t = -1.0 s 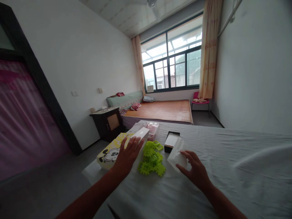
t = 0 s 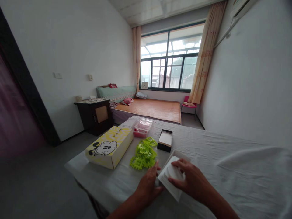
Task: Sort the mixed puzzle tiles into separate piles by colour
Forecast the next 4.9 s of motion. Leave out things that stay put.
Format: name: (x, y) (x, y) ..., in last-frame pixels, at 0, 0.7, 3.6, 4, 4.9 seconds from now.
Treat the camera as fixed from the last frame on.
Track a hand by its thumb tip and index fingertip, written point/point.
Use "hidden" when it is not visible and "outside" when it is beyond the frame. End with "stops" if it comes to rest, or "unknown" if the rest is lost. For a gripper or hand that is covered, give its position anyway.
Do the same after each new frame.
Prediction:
small white open box: (173, 175) (178, 169) hidden hidden hidden
translucent white plastic insert: (174, 171) (179, 167) hidden hidden hidden
clear plastic container: (142, 130) (142, 130) (145, 131) (149, 130) (142, 128)
clear plastic container lid: (143, 125) (143, 125) (181, 137) stops
bunch of red puzzle tiles: (142, 129) (142, 129) (144, 128) (148, 127) (146, 143)
left hand: (162, 190)/(160, 162) (155, 163)/(160, 156) (144, 128)/(143, 132) (143, 124)/(142, 124) (139, 136)/(139, 138)
right hand: (172, 179)/(171, 168) (186, 189)/(177, 164) (192, 146)/(189, 145) stops

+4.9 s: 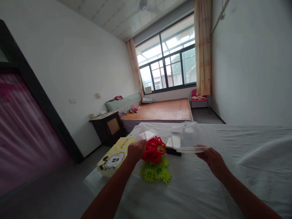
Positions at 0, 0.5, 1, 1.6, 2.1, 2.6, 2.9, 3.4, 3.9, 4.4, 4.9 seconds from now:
clear plastic container: (146, 134) (140, 129) (193, 167) (202, 172) (207, 170) (208, 172) (209, 172) (210, 162) (202, 133) (194, 128) (194, 128)
clear plastic container lid: (187, 138) (188, 138) (230, 120) (202, 162) (207, 160) (208, 162) (210, 164) (210, 154) (202, 128) (194, 124) (194, 124)
left hand: (144, 144)/(145, 145) (135, 131)/(135, 132) (168, 157)/(170, 152) (178, 158)/(185, 166) (186, 160)/(187, 162) (188, 161)/(191, 165) (191, 163)/(188, 157) (193, 159)/(190, 154) (186, 171)/(188, 164) (182, 172)/(190, 171) (173, 162)/(180, 161)
right hand: (202, 148)/(199, 147) (203, 148)/(199, 147) (242, 139)/(239, 135) (228, 188)/(215, 175) (235, 189)/(215, 175) (236, 195)/(215, 181) (237, 189)/(230, 174) (223, 159)/(227, 155) (208, 129)/(215, 128) (177, 143)/(175, 137) (178, 142)/(175, 141)

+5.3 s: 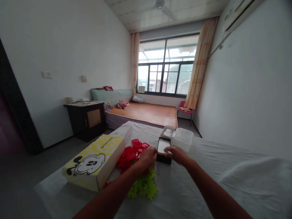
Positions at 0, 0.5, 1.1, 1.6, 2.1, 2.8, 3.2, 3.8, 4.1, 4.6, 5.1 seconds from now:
small black box: (164, 151) (173, 168) (149, 142) (144, 134) (139, 127) (193, 191) (193, 191) (198, 178) (206, 153) (192, 141) (186, 141)
white card: (164, 147) (178, 146) (195, 153) (193, 157) (194, 157) (198, 182) (197, 188) (197, 176) (207, 151) (192, 139) (185, 139)
bunch of white puzzle tiles: hidden (172, 166) (152, 143) (152, 151) (153, 160) stops
left hand: (155, 154)/(157, 154) (166, 155)/(161, 158) (147, 138)/(146, 135) unknown
right hand: (166, 154)/(165, 153) (191, 148)/(189, 148) (209, 159)/(207, 158) (206, 161)/(204, 160) (206, 160)/(204, 160) (209, 201)/(199, 192) (204, 199)/(200, 202) (215, 204)/(202, 180) (213, 165)/(210, 155) (201, 151)/(195, 142) (194, 146)/(191, 137)

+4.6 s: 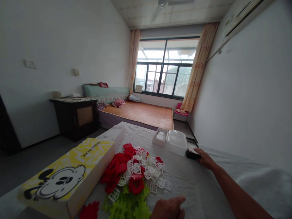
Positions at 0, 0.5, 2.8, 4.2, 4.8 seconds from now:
white printed box lid: (115, 134) (115, 134) (127, 149) (112, 148) (117, 144)
white box base: hidden hidden hidden (130, 145) (143, 147)
left hand: (180, 215)/(185, 199) outside/(192, 203) (120, 171)/(114, 142) (102, 171)/(93, 144) (112, 167)/(95, 145)
right hand: (200, 160)/(194, 149) (193, 154)/(190, 143) unknown

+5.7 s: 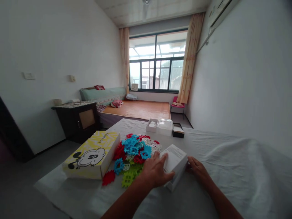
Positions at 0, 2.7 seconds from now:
white printed box lid: (172, 162) (191, 131)
white box base: (176, 175) (191, 138)
left hand: (175, 174)/(167, 154) (150, 154)/(155, 147)
right hand: (188, 158)/(184, 158) (198, 150)/(197, 146)

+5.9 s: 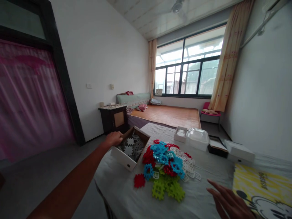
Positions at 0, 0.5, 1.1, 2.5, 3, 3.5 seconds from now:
yellow cartoon shoebox lid: (264, 193) (264, 193) (264, 193) (271, 201) outside (260, 194)
cardboard shoebox base: (130, 149) (155, 134) (168, 130) (210, 165) (227, 172) outside
bunch of grey puzzle tiles: (132, 147) (160, 145) (171, 151) (168, 154) stops
left hand: (124, 137)/(125, 138) (158, 131)/(159, 130) (171, 132)/(174, 130) (186, 152)/(190, 142) (205, 156)/(207, 149) (226, 166)/(229, 174)
right hand: (215, 203)/(208, 191) (223, 201)/(215, 193) (226, 201)/(215, 194) outside outside outside/(291, 199)

